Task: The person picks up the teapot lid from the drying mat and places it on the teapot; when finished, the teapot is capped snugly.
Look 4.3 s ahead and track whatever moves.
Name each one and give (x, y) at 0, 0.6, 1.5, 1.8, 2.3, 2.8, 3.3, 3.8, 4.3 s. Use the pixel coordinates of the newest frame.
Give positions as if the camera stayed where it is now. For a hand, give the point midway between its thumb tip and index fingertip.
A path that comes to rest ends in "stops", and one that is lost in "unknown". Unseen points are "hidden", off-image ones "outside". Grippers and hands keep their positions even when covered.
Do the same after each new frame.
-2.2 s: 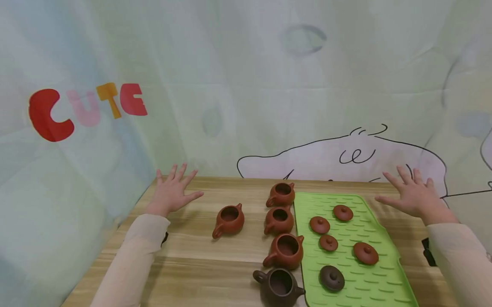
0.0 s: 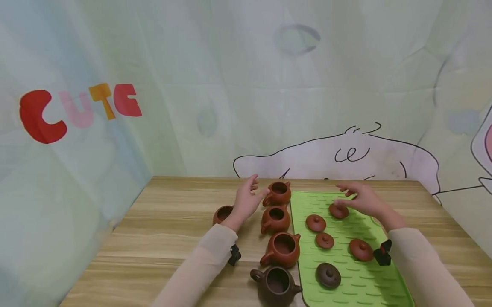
red clay teapot lid: (338, 211) (338, 211) (338, 210) (338, 211) (338, 209) (325, 195) (298, 188) (287, 184) (280, 185)
left hand: (253, 180) (258, 191) (260, 194) stops
right hand: (324, 193) (326, 203) (326, 208) (327, 208) (326, 206) (313, 192) (289, 186) (277, 182) (271, 183)

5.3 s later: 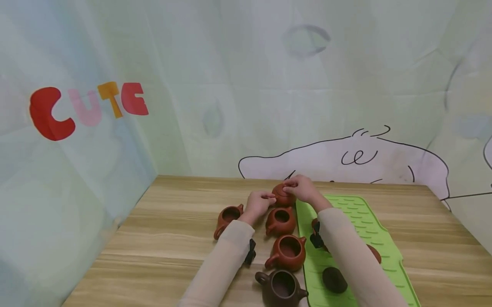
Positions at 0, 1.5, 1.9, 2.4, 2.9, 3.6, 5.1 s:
red clay teapot lid: (315, 224) (315, 224) (315, 224) (315, 224) (321, 226) (321, 227) (280, 196)
left hand: (266, 197) (223, 201) (213, 214) (211, 222) (213, 225) stops
right hand: (274, 186) (310, 196) (310, 207) (308, 217) (308, 220) (309, 222) (270, 193)

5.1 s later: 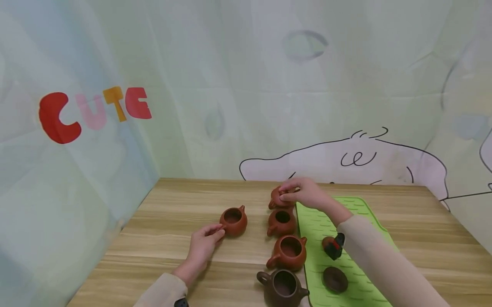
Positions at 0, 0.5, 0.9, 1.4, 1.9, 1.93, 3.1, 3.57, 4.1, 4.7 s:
red clay teapot lid: (281, 196) (252, 199) (239, 204) (232, 211) (232, 215) stops
left hand: (216, 227) (215, 227) (215, 227) (215, 227) (215, 227) (215, 227) (216, 227) (218, 214) (246, 220) (258, 222)
right hand: (270, 194) (243, 196) (230, 200) (223, 207) (222, 210) (222, 210) (225, 206) (250, 195) (294, 209) (316, 228)

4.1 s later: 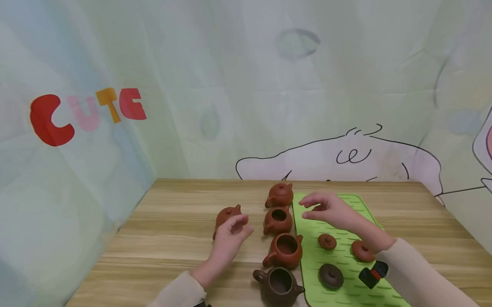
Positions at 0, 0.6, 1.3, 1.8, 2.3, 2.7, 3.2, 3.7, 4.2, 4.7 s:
small red clay teapot lid: (327, 241) (327, 241) (326, 242) (325, 241) (326, 241) (322, 233) (310, 218) (293, 209) (282, 208) (279, 213)
left hand: (242, 220) (255, 221) (261, 224) stops
right hand: (291, 207) (313, 225) (312, 235) (313, 238) (313, 237) (310, 229) (298, 215) (282, 207) (271, 204) (267, 210)

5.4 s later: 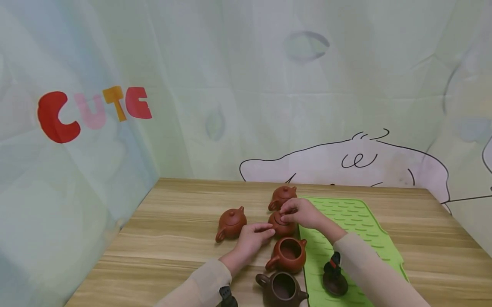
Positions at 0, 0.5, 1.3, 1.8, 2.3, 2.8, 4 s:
left hand: (265, 227) (265, 227) (264, 226) (261, 230) (265, 247) (266, 257) (267, 259)
right hand: (271, 215) (271, 214) (277, 207) (305, 209) (335, 224) (352, 241) (356, 250)

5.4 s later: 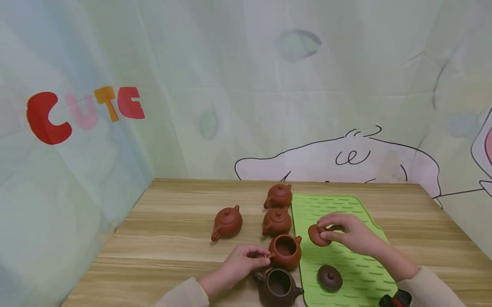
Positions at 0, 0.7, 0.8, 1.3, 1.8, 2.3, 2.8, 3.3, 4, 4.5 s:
large red clay teapot lid: (320, 235) (294, 238) (292, 239) (287, 244) stops
left hand: (262, 256) (262, 256) (262, 256) (262, 256) (263, 256) (263, 256) (262, 256) (255, 248) (252, 262) (254, 268)
right hand: (308, 230) (282, 233) (280, 234) (275, 237) (274, 239) (273, 241) (273, 240) (290, 235) (320, 257) (317, 268)

